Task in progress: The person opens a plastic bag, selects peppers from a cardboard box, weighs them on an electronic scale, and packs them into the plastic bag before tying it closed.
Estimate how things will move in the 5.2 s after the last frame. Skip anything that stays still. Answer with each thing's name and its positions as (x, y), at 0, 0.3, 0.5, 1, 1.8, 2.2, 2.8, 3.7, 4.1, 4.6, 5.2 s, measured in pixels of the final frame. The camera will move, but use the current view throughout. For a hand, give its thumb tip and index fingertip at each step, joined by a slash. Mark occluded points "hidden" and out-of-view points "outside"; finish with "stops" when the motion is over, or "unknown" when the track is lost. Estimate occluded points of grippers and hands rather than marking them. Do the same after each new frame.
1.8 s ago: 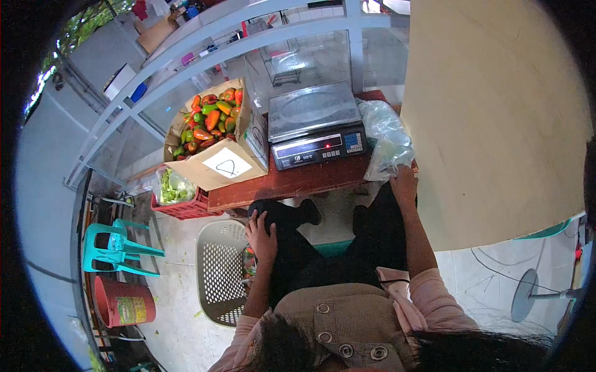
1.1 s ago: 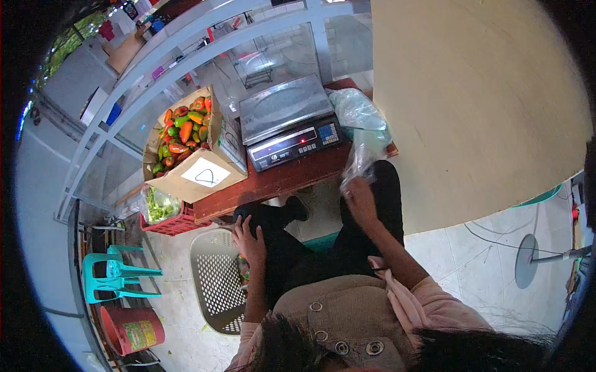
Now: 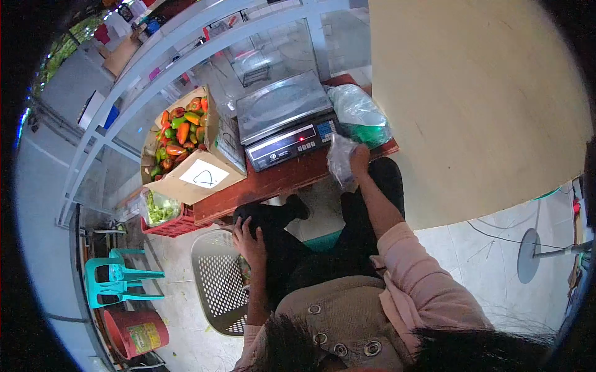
clear plastic bag: (341, 160) (359, 116) (349, 119) (360, 20) (313, 197) (317, 204) stops
left hand: (259, 230)/(250, 220) (259, 229)/(250, 218) (258, 229)/(249, 219) (257, 229)/(248, 220) (308, 212)/(313, 213) (314, 213)/(320, 217) (321, 217)/(320, 216) stops
right hand: (353, 146)/(356, 149) (373, 110)/(374, 113) (361, 105)/(367, 107) (379, 15)/(366, 14) (305, 219)/(300, 219) (330, 215)/(330, 213) (321, 220)/(323, 217) (325, 217)/(323, 214) stops

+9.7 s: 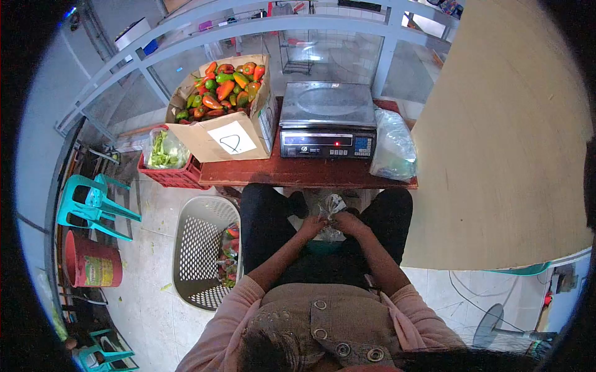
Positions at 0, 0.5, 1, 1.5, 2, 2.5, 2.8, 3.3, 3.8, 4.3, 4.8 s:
clear plastic bag: (329, 214) (330, 214) (329, 214) (330, 214) (329, 214) (329, 214) (329, 215) (330, 216) (329, 215) (326, 202) (311, 201)
left hand: (328, 220)/(327, 220) (326, 220)/(327, 220) (328, 222)/(326, 222) (328, 222)/(325, 221) (328, 222)/(327, 221) (328, 221)/(328, 219) (328, 223)/(326, 220) (328, 221)/(327, 220) (327, 221)/(327, 221) (316, 206)/(318, 206) (300, 198)/(307, 201)
right hand: (328, 223)/(331, 218) (331, 225)/(335, 224) (331, 223)/(333, 221) (330, 224)/(333, 223) (328, 222)/(332, 223) (329, 223)/(332, 220) (331, 224)/(332, 222) (329, 223)/(332, 222) (331, 221)/(331, 219) (343, 204)/(343, 199) (341, 217)/(342, 212)

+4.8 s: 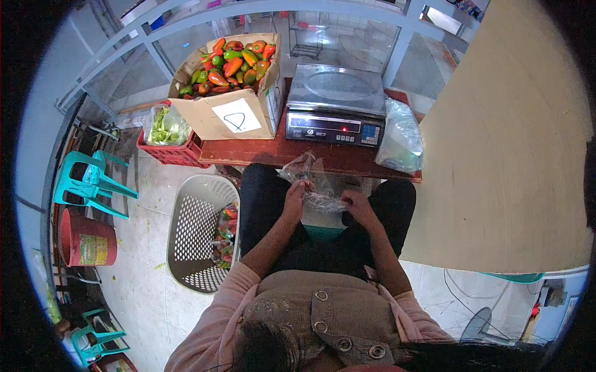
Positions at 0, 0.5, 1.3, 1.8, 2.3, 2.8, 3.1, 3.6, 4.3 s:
clear plastic bag: (315, 186) (315, 184) (319, 172) (319, 175) (324, 171) (302, 164) (312, 163) (323, 175) (310, 211)
left hand: (304, 182)/(311, 185) (301, 182)/(309, 185) (302, 162)/(311, 173) (304, 164)/(312, 175) (307, 163)/(314, 171) (265, 148)/(273, 149) (270, 152)/(278, 154) (295, 173)/(306, 177) (305, 199)/(301, 200)
right hand: (344, 205)/(345, 200) (350, 190)/(350, 190) (372, 167)/(366, 138) (333, 143)/(331, 142) (341, 136)/(335, 141) (344, 196)/(339, 161) (350, 160)/(348, 168) (350, 177)/(348, 183) (318, 197)/(326, 204)

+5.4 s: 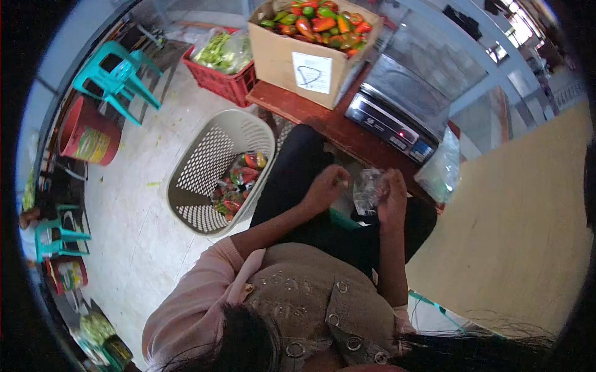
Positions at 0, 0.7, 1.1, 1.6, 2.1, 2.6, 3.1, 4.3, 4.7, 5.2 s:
clear plastic bag: (369, 192) (363, 195) (378, 186) (385, 187) (380, 184) (408, 176) (400, 172) (370, 187) (371, 192) (372, 195)
light green pepper: (326, 13) hidden hidden hidden hidden hidden hidden (326, 12) (329, 16) (310, 17)
left hand: (347, 184)/(347, 177) (363, 167)/(364, 169) (365, 196)/(365, 191) (375, 166)/(378, 168) (360, 165)/(360, 165) (381, 191)/(383, 183) (385, 164)/(379, 166) (363, 163)/(364, 160) (369, 168)/(370, 164) (371, 169)/(371, 165)
right hand: (393, 172)/(389, 177) (373, 187)/(380, 178) (390, 186)/(397, 180) (397, 194)/(403, 189) (389, 196)/(390, 187) (431, 181)/(436, 180) (421, 179)/(427, 173) (329, 8)/outside (322, 14)/(324, 3) (295, 13)/(297, 10)

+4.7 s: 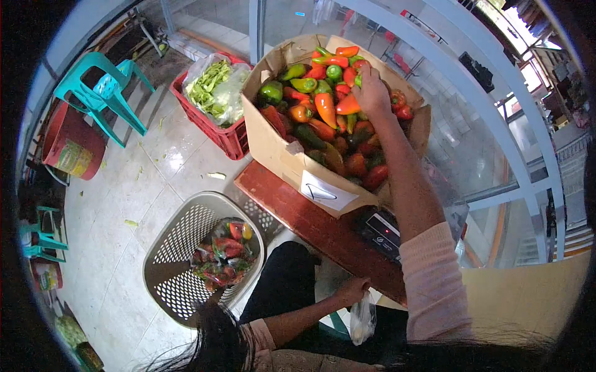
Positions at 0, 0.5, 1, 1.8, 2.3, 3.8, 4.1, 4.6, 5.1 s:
light green pepper: (359, 81) (332, 85) (386, 133) (451, 212) hidden hidden hidden (441, 234) (441, 234)
dark green pepper: (270, 92) (270, 92) (343, 122) (463, 193) (432, 215) hidden hidden (428, 206) (428, 206)
orange-red pepper: (348, 105) (348, 105) (348, 105) (348, 105) (348, 105) (344, 106) (358, 117) (446, 205) (441, 208)
right hand: (354, 86)/(360, 69) (318, 89)/(321, 81) (260, 83)/(271, 86) (449, 188)/(458, 166) (429, 227)/(431, 206) (351, 108)/(341, 92) (355, 121)/(368, 111) (441, 198)/(450, 201) (457, 187)/(460, 187)

